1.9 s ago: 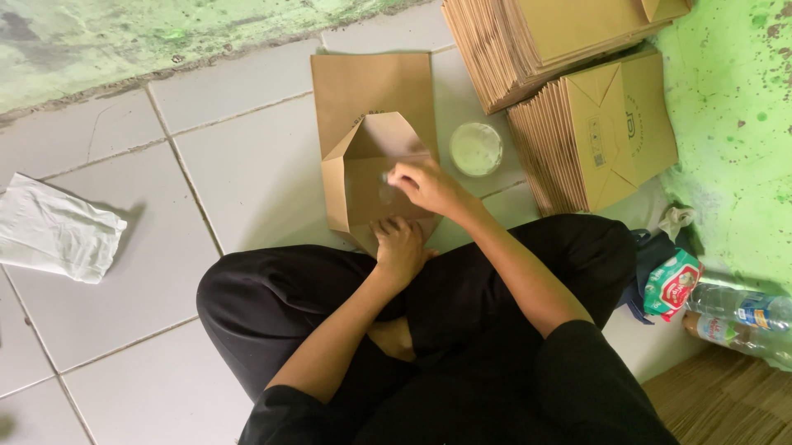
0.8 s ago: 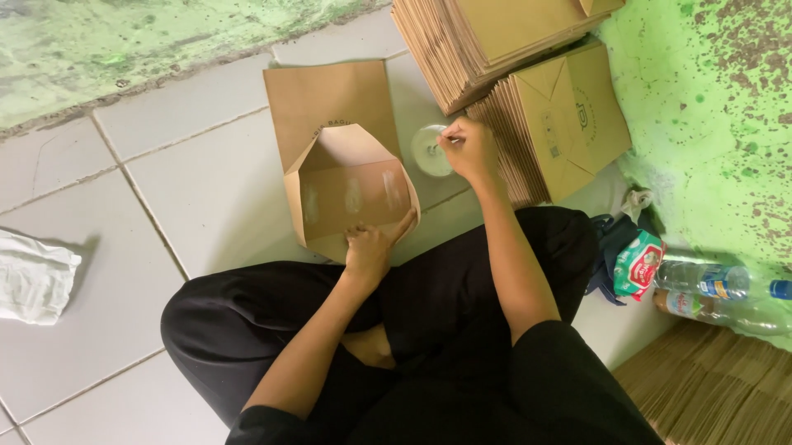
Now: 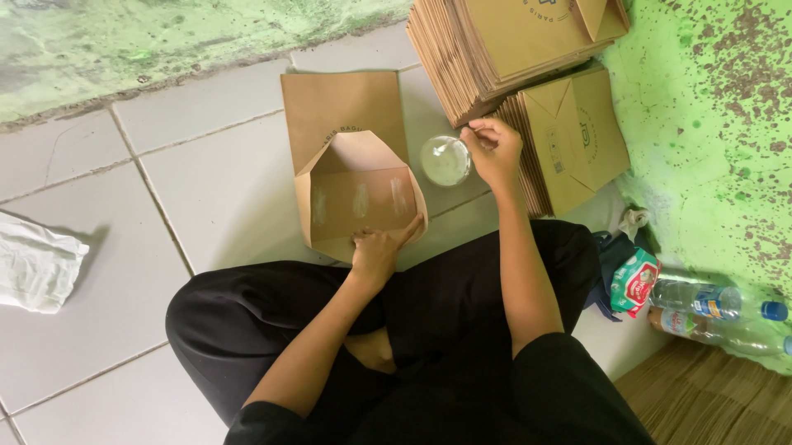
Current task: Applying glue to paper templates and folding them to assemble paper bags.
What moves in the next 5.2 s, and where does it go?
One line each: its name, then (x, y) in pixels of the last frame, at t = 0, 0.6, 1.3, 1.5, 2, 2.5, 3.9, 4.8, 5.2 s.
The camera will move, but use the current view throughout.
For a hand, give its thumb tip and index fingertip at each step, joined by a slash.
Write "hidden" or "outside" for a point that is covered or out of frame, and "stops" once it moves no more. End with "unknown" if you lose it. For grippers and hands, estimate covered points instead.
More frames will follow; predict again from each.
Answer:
small glue brush: (454, 141) (399, 188) (399, 192) (399, 184) (399, 179) (382, 183) (394, 161) (461, 160) (461, 160)
left hand: (381, 242)/(419, 215) (384, 241)/(421, 215) (382, 242)/(419, 216) (383, 242)/(421, 215) (383, 243)/(420, 215) (384, 241)/(420, 215) (420, 258)/(389, 233) (407, 252)/(382, 244) (357, 209)/(349, 214)
right hand: (463, 131)/(468, 125) (397, 185)/(403, 188) (400, 202)/(408, 202) (403, 183)/(409, 186) (401, 180)/(408, 181) (388, 183)/(392, 184) (401, 155)/(402, 157) (415, 190)/(408, 189) (395, 204)/(389, 189)

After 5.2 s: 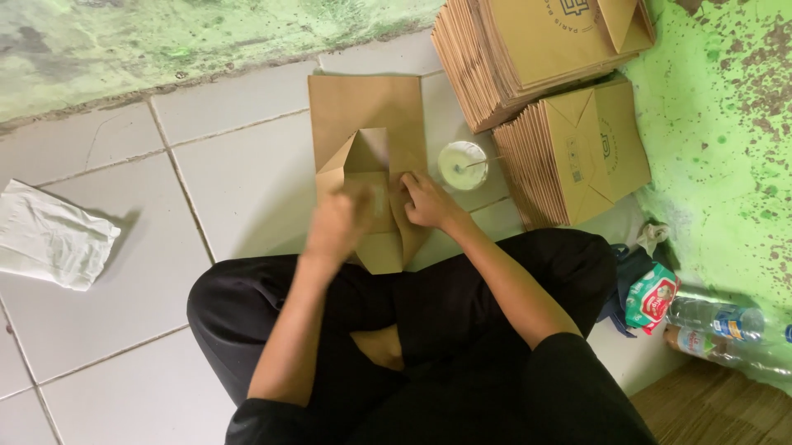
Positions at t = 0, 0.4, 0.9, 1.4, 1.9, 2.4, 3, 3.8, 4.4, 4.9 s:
brown paper bag template: (370, 169) (369, 172) (365, 171) (369, 171) (370, 170) (363, 170) (365, 170) (366, 176) (376, 181) (379, 183)
small glue brush: (478, 162) (478, 162) (478, 162) (478, 162) (478, 162) (478, 162) (478, 162) (478, 162) (469, 156) (456, 160)
left hand: (373, 202)/(365, 206) (338, 220)/(339, 189) (348, 233)/(339, 191) (337, 239)/(330, 183) (345, 237)/(328, 178) (340, 222)/(333, 185) (361, 227)/(345, 178) (360, 229)/(349, 190) (350, 217)/(339, 176) (354, 216)/(339, 190)
right hand: (409, 201)/(404, 186) (407, 203)/(401, 186) (402, 184)/(385, 175) (358, 207)/(333, 192) (378, 258)/(353, 248) (417, 221)/(397, 182) (414, 221)/(390, 186) (470, 181)/(477, 181) (477, 149)/(484, 144) (454, 154)/(454, 147)

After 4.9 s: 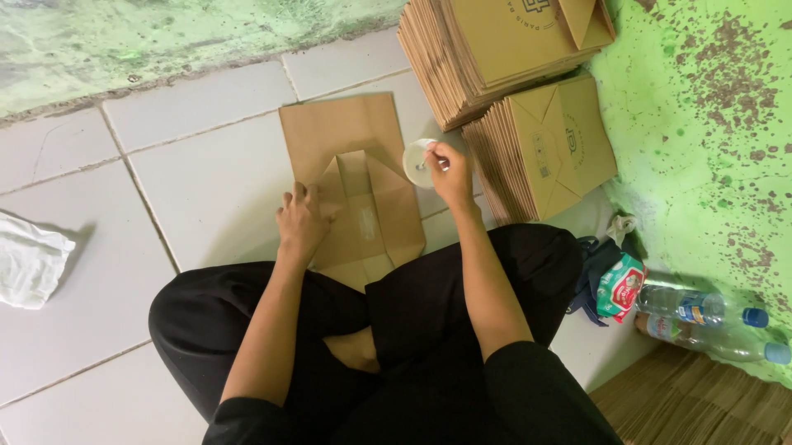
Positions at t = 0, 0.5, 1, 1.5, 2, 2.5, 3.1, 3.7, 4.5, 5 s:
small glue brush: (429, 161) (447, 153) (448, 150) (454, 153) (453, 158) (454, 163) (390, 164) (325, 199) (336, 177) (354, 163)
left hand: (330, 221)/(313, 196) (331, 221)/(313, 200) (326, 218)/(315, 177) (324, 219)/(323, 176) (324, 219)/(325, 178) (323, 219)/(324, 178) (321, 220)/(324, 181) stops
right hand: (427, 155)/(427, 148) (449, 143)/(452, 134) (450, 143)/(451, 136) (463, 142)/(464, 137) (463, 149)/(468, 142) (464, 151)/(468, 141) (405, 155)/(408, 146) (328, 197)/(322, 195) (341, 180)/(334, 177) (362, 161)/(360, 157)

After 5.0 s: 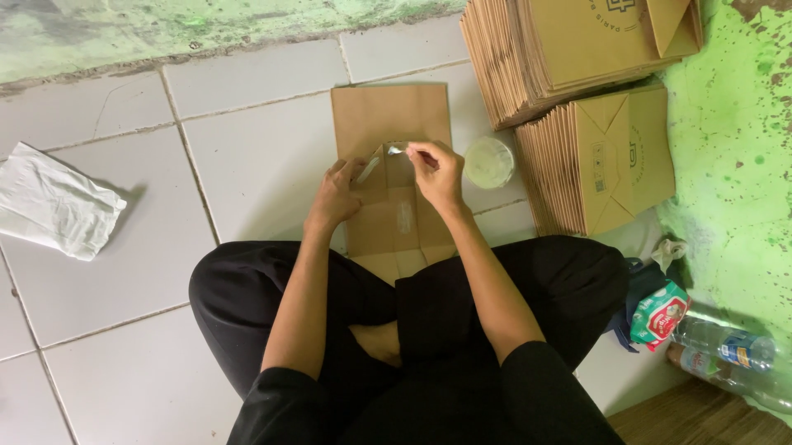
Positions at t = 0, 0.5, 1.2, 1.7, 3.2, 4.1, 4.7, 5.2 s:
brown paper bag template: (395, 177) (395, 177) (395, 177) (395, 175) (393, 177) (393, 173) (377, 129) (385, 126)
small glue brush: (403, 150) (402, 151) (430, 155) (450, 171) (436, 164) (479, 148) (509, 155) (497, 158)
left hand: (357, 208)/(362, 165) (355, 206)/(363, 166) (354, 204)/(363, 164) (354, 204)/(363, 164) (353, 204)/(365, 162) (380, 220)/(363, 146) (365, 173)/(338, 156) (366, 199)/(354, 156)
right hand: (412, 149)/(411, 144) (407, 152)/(403, 147) (440, 151)/(438, 146) (452, 159)/(451, 155) (440, 153)/(441, 152) (488, 143)/(488, 140) (507, 151)/(513, 147) (496, 155)/(499, 152)

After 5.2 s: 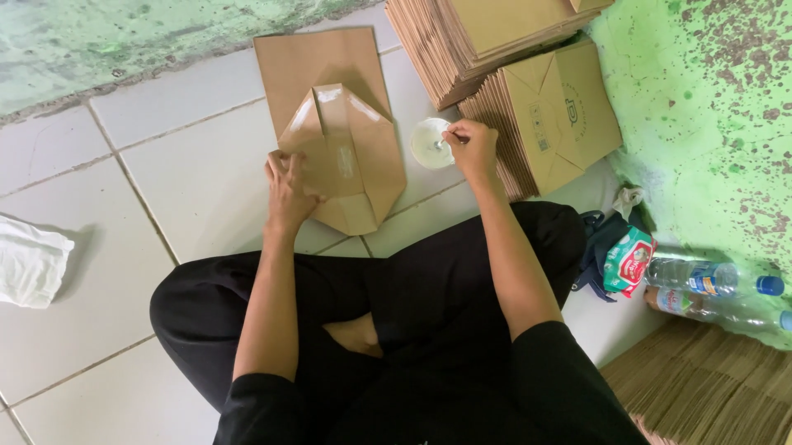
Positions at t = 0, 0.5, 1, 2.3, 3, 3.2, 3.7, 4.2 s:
small glue brush: (445, 138) (448, 135) (448, 139) (388, 208) (442, 142) (447, 139) (451, 134) (363, 188)
left hand: (326, 202)/(305, 162) (377, 222)/(372, 191) (372, 231)/(371, 207) (372, 231)/(371, 197) (371, 241)/(373, 199) (370, 240)/(373, 199) (372, 241)/(378, 198) (297, 199)/(292, 178)
right hand: (444, 136)/(446, 133) (447, 132)/(451, 129) (449, 132)/(451, 130) (387, 204)/(387, 205) (446, 139)/(443, 136) (451, 134)/(447, 132) (456, 126)/(458, 123) (367, 181)/(362, 173)

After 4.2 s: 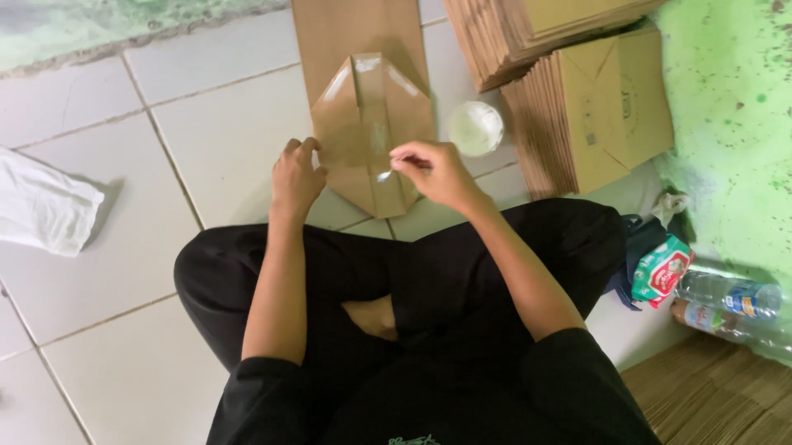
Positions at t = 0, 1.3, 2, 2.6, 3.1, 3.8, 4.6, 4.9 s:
small glue brush: (391, 171) (346, 188) (363, 202) (490, 130) (475, 132) (489, 126) (390, 204) (383, 206)
left hand: (320, 174)/(317, 151) (313, 181)/(316, 158) (313, 174)/(316, 158) (326, 170)/(326, 151) (369, 222)/(367, 171) (365, 223)/(367, 174) (362, 220)/(365, 173) (358, 218)/(364, 172)
right hand: (396, 163)/(392, 154) (351, 184)/(344, 183) (361, 192)/(356, 195) (497, 123)/(500, 118) (479, 128)/(479, 123) (503, 115)/(508, 106) (391, 198)/(391, 197) (381, 202)/(382, 201)

